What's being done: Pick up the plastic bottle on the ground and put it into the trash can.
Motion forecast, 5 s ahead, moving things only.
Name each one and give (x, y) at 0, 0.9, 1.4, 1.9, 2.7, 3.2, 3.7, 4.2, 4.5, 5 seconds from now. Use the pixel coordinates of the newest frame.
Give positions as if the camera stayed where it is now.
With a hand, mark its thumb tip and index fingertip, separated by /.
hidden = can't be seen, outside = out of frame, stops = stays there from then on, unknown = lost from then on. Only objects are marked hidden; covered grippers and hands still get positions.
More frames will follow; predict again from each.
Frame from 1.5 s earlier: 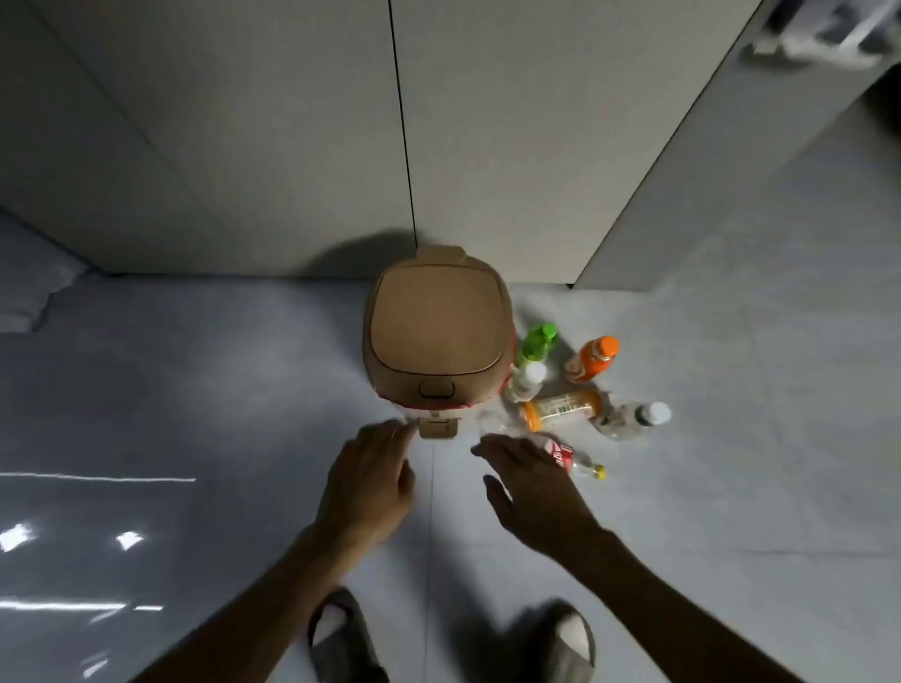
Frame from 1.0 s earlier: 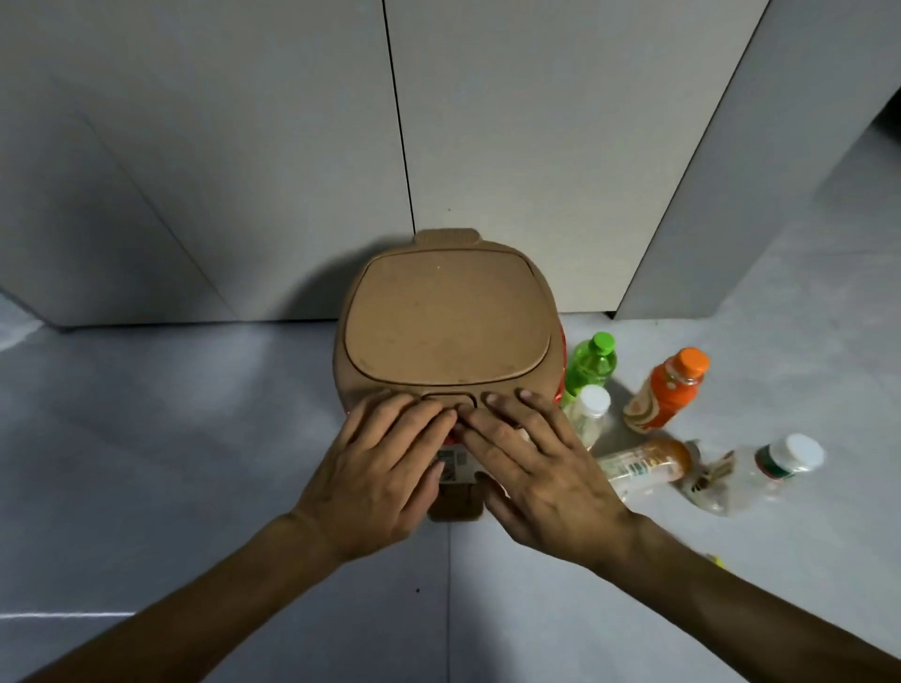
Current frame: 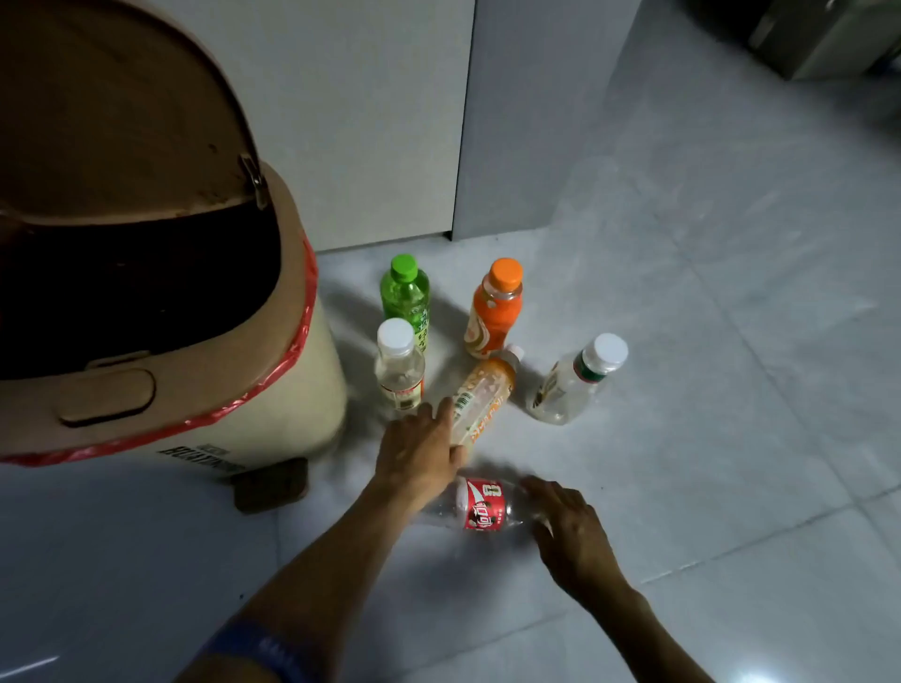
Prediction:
orange-label bottle with white cap: (479, 399) (419, 433) hidden outside (59, 361) stops
red-label cola bottle with yellow cap: (476, 504) (493, 470) (231, 190) (173, 208) (237, 247) stops
small clear bottle with pale label and white cap: (400, 369) (400, 369) (400, 369) (400, 369) (400, 369) (366, 345) (288, 290) outside (135, 287) (159, 294)
clear bottle with dark green neck band: (574, 380) (574, 380) (574, 380) (574, 380) (574, 380) (574, 380) (407, 292) (85, 189) (200, 260) (213, 296)
left hand: (465, 440)/(446, 402) (435, 466)/(425, 413) unknown
right hand: (531, 529)/(519, 484) (550, 346)/(542, 340) outside (121, 189)/(131, 128) (400, 295)/(400, 292) (557, 377)/(576, 324) (409, 199)/(476, 117) (60, 120)/(75, 0) (176, 249)/(183, 219) (424, 277)/(415, 263)

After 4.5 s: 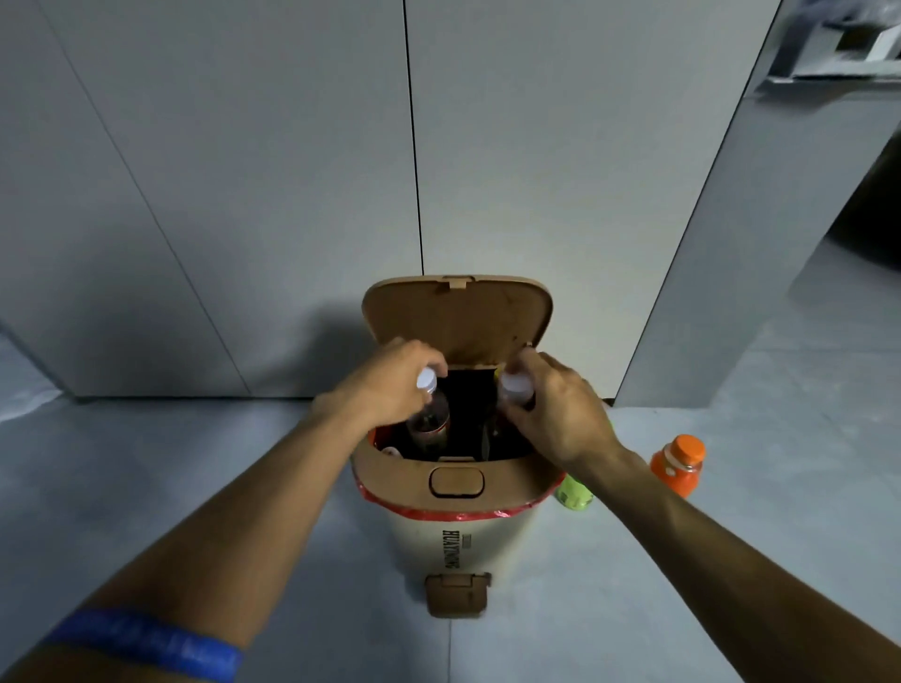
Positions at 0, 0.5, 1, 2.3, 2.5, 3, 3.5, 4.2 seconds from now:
clear bottle with dark green neck band: (507, 408) (499, 431) (491, 454) (491, 454) (491, 454) (491, 454) (491, 454) hidden
green plastic bottle: (574, 491) (574, 491) (618, 432) (413, 372) (419, 385) (419, 380) (459, 358) (448, 401)
orange bottle with orange cap: (673, 470) (672, 473) (671, 475) (514, 381) (501, 386) (462, 436) stops
left hand: (425, 401)/(446, 377) (629, 388)/(638, 369) (611, 479)/(619, 427) (423, 338)/(437, 300) (427, 363)/(438, 326) (431, 367)/(442, 335) (455, 344)/(464, 312) (441, 434)/(449, 423)
right hand: (504, 401)/(511, 384) (646, 447)/(639, 435) (670, 485)/(676, 435) (513, 336)/(548, 311) (500, 354)/(532, 329) (491, 415)/(483, 407) (520, 398)/(508, 386) (526, 380)/(524, 339)

